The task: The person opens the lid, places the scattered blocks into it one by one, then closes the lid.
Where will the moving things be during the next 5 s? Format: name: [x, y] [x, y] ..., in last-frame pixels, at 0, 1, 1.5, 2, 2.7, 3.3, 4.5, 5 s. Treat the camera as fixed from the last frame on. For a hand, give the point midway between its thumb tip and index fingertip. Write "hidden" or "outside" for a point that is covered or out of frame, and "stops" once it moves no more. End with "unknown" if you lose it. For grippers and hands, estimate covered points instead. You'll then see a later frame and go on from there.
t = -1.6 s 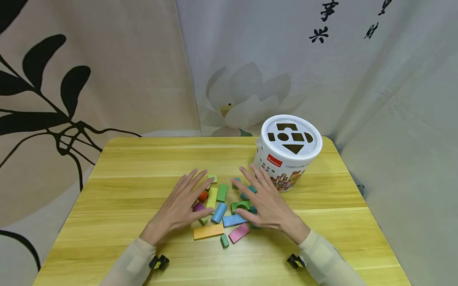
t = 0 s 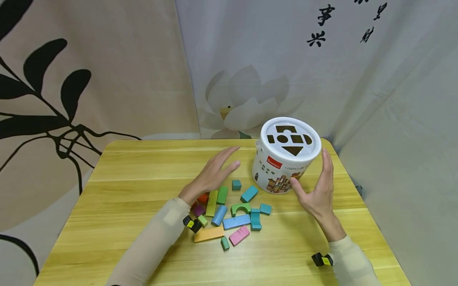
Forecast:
white printed toy bucket: [282, 168] [282, 168] [282, 168] [282, 169] [282, 168] [282, 168] [284, 167] [270, 166]
white shape-sorter lid: [291, 139] [291, 139] [291, 139] [291, 139] [291, 139] [291, 139] [294, 138] [277, 133]
left hand: [236, 154] [253, 140] [255, 144] [255, 131] [272, 125] [281, 123] [273, 128] [250, 130]
right hand: [303, 165] [294, 164] [292, 163] [292, 163] [292, 163] [291, 163] [294, 161] [280, 159]

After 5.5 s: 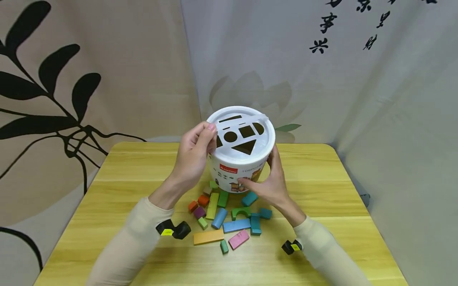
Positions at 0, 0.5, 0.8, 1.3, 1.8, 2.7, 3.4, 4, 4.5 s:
white printed toy bucket: [239, 168] [205, 167] [187, 167] [170, 172] [166, 180] [165, 185] stops
white shape-sorter lid: [240, 135] [201, 134] [182, 134] [162, 141] [157, 150] [157, 154] stops
left hand: [210, 135] [165, 135] [144, 136] [125, 145] [122, 152] [129, 159] [143, 141] [128, 137] [123, 140]
right hand: [250, 160] [217, 157] [200, 156] [182, 160] [178, 166] [178, 171] [178, 171] unknown

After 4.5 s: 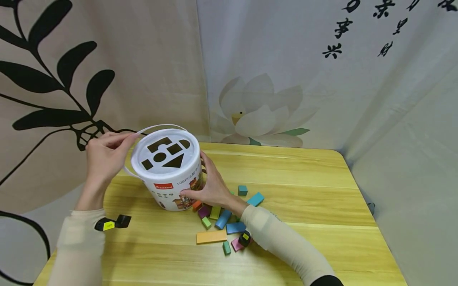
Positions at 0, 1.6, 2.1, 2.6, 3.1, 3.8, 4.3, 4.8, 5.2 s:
white shape-sorter lid: [165, 153] [165, 153] [164, 154] [163, 154] [163, 154] [162, 144] [180, 125] [210, 134] [237, 143]
left hand: [134, 136] [139, 163] [138, 165] [138, 165] [141, 165] [142, 165] [131, 160] [129, 153] [152, 170]
right hand: [187, 171] [166, 170] [164, 177] [162, 178] [160, 178] [163, 170] [183, 149] [212, 153] [238, 160]

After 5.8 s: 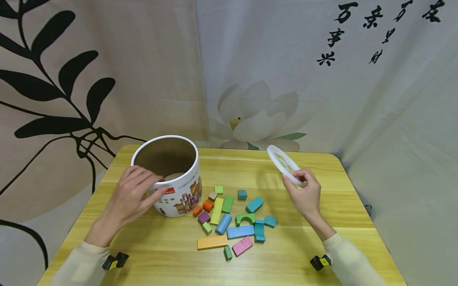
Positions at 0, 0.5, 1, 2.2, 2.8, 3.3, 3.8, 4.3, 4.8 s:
white shape-sorter lid: [286, 165] [311, 175] [317, 177] [314, 180] stops
teal arch block: [255, 205] [255, 205] [255, 205] [255, 205] [255, 205] [255, 205] [254, 206] [260, 204] [256, 190]
right hand: [285, 177] [308, 183] [309, 187] [290, 189] [260, 196] [250, 204] [250, 208] [255, 207] [251, 193]

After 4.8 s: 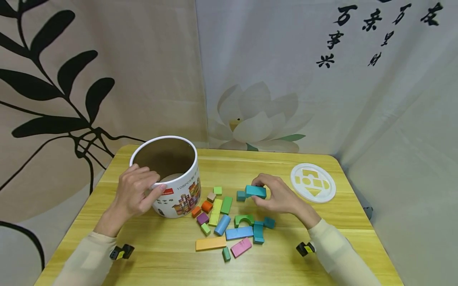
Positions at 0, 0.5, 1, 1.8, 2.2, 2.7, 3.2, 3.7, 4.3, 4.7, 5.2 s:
teal arch block: [255, 191] [244, 173] [225, 156] [190, 148] [173, 151] [170, 156] [174, 175] stops
right hand: [250, 194] [237, 175] [219, 158] [184, 150] [168, 151] [164, 155] [164, 157] [171, 157] [200, 170] [220, 184] [229, 195]

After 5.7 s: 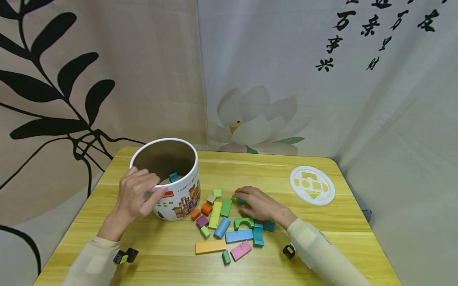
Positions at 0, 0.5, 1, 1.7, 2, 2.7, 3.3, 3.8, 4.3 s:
teal cube block: [240, 200] [241, 201] [242, 201] [244, 198] [243, 191] [233, 170] [209, 152] [188, 149] [175, 152]
right hand: [233, 203] [235, 203] [237, 203] [239, 198] [237, 193] [225, 173] [201, 154] [180, 152] [167, 154]

